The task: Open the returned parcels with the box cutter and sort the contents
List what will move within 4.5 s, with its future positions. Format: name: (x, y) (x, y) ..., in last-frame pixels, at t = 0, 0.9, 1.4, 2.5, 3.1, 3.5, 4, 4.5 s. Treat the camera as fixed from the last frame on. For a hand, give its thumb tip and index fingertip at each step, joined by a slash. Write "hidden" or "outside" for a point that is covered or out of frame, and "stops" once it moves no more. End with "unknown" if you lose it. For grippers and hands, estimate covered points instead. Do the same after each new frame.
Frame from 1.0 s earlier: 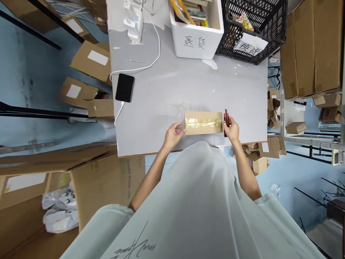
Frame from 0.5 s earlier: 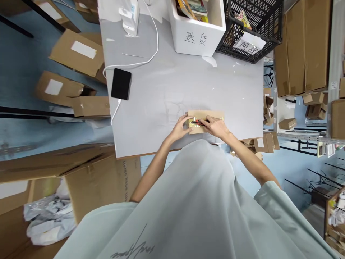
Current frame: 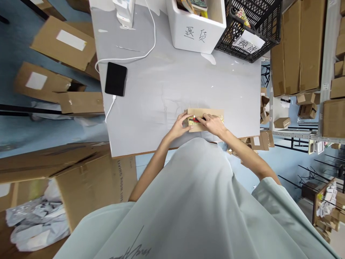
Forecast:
small taped cardboard box: (205, 120) (205, 120) (204, 118) (201, 119) (200, 119) (204, 118) (218, 121) (217, 120)
red and black box cutter: (199, 119) (196, 118) (221, 117) (228, 119) (220, 121) (230, 120) (239, 119) (234, 121)
left hand: (193, 127)/(192, 115) (192, 126)/(190, 115) (192, 124)/(189, 114) (193, 123)/(188, 114) (188, 123)/(182, 113) (184, 124)/(180, 113) (203, 126)/(201, 117) (207, 116)/(203, 110)
right hand: (204, 122)/(197, 117) (200, 122)/(195, 120) (224, 119)/(218, 117) (225, 121)/(226, 122) (214, 120)/(216, 121) (224, 120)/(224, 120) (235, 120)/(232, 120) (230, 120)/(228, 120)

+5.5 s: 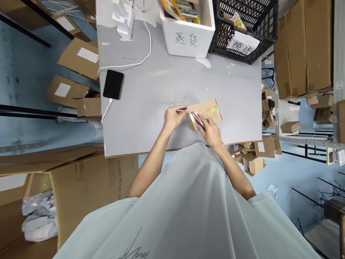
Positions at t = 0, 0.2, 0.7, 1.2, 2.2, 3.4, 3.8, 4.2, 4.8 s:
red and black box cutter: (199, 121) (199, 122) (196, 120) (195, 119) (194, 125) (197, 127) (210, 130) (229, 121) (221, 111)
left hand: (188, 111)/(188, 107) (188, 111)/(188, 107) (189, 111)/(189, 108) (189, 112)/(189, 108) (187, 113)/(190, 110) (187, 109)/(189, 108) (186, 109)/(189, 107) (213, 105)/(216, 104) (211, 103)/(216, 102)
right hand: (198, 125)/(198, 115) (199, 125)/(198, 116) (199, 126)/(195, 117) (197, 125)/(194, 115) (197, 134)/(195, 124) (202, 136)/(196, 127) (217, 139)/(211, 128) (229, 125)/(229, 116) (224, 117)/(220, 109)

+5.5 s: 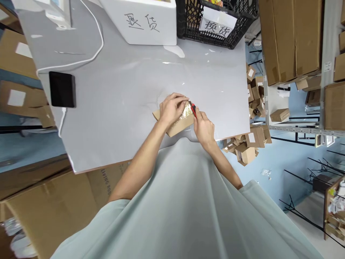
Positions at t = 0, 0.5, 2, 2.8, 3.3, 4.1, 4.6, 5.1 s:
small taped cardboard box: (175, 119) (174, 119) (177, 118) (178, 119) (181, 119) (183, 119) (182, 123) (184, 119)
red and black box cutter: (194, 110) (193, 109) (196, 114) (197, 115) (203, 130) (201, 108) (201, 125) (204, 111)
left hand: (185, 102)/(190, 100) (185, 102)/(189, 100) (186, 102)/(190, 100) (188, 106)/(193, 104) (193, 109)/(198, 108) (160, 113)/(166, 114) (171, 126)/(165, 117) (167, 106)/(165, 103)
right hand: (196, 118)/(195, 107) (196, 118)/(193, 105) (201, 125)/(197, 111) (201, 127)/(195, 113) (207, 141)/(205, 128) (199, 110)/(200, 111) (199, 123)/(201, 125) (203, 109)/(204, 112)

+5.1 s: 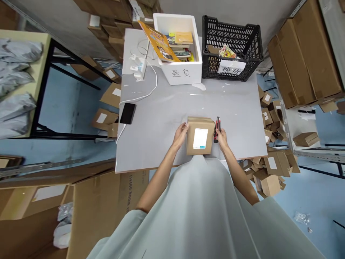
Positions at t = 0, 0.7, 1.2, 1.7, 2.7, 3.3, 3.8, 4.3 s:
red and black box cutter: (217, 129) (218, 129) (193, 145) (189, 143) (195, 155) (203, 140) (208, 141) (219, 139)
left hand: (188, 125)/(187, 122) (184, 135)/(183, 131) (183, 134)/(184, 131) (184, 133)/(185, 130) (183, 135)/(185, 131) (189, 142)/(183, 129) (185, 139)/(183, 126) (207, 128)/(210, 123)
right hand: (217, 128)/(218, 130) (216, 132)/(217, 131) (193, 148)/(192, 141) (192, 149)/(191, 140) (199, 163)/(198, 153) (202, 143)/(203, 136) (207, 143)/(208, 136) (218, 141)/(218, 133)

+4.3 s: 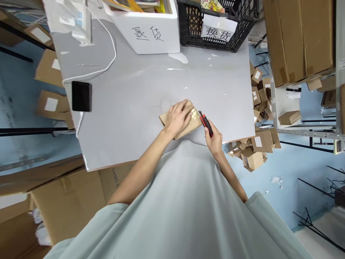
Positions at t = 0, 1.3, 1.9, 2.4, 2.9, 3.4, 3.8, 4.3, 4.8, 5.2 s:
small taped cardboard box: (181, 120) (181, 122) (183, 122) (188, 127) (170, 130) (173, 129) stops
red and black box cutter: (206, 124) (202, 127) (219, 126) (218, 126) (201, 127) (194, 119) (158, 137) (153, 138) (147, 137) (171, 131)
left hand: (191, 113)/(195, 107) (192, 116)/(197, 108) (200, 130)/(195, 104) (193, 138)/(191, 110) (155, 145)/(141, 123) (159, 137)/(153, 127) (155, 138)/(154, 130) stops
right hand: (206, 128)/(205, 119) (207, 138)/(206, 127) (219, 127)/(218, 129) (218, 129)/(218, 129) (201, 125)/(201, 127) (195, 123)/(198, 121) (166, 138)/(166, 133) (161, 138)/(165, 134) (162, 136)/(161, 134) (183, 129)/(181, 130)

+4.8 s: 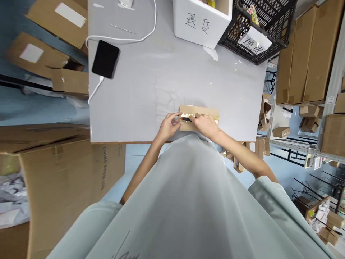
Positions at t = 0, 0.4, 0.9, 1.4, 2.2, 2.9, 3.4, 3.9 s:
small taped cardboard box: (199, 118) (202, 119) (208, 118) (207, 120) (208, 123) (207, 121) (214, 121) (217, 117)
red and black box cutter: (188, 119) (205, 119) (236, 119) (231, 122) (235, 125) stops
left hand: (182, 122)/(182, 114) (183, 121)/(180, 113) (186, 121)/(184, 113) (193, 130)/(197, 121) (193, 130)/(195, 132) (193, 134)/(193, 130) (189, 119)/(186, 110) (181, 111)/(179, 116)
right hand: (196, 121)/(191, 120) (213, 120)/(208, 121) (237, 122)/(235, 121) (230, 123)/(229, 120) (214, 120)/(211, 116) (219, 110)/(215, 106) (215, 127)/(212, 125) (227, 123)/(223, 118)

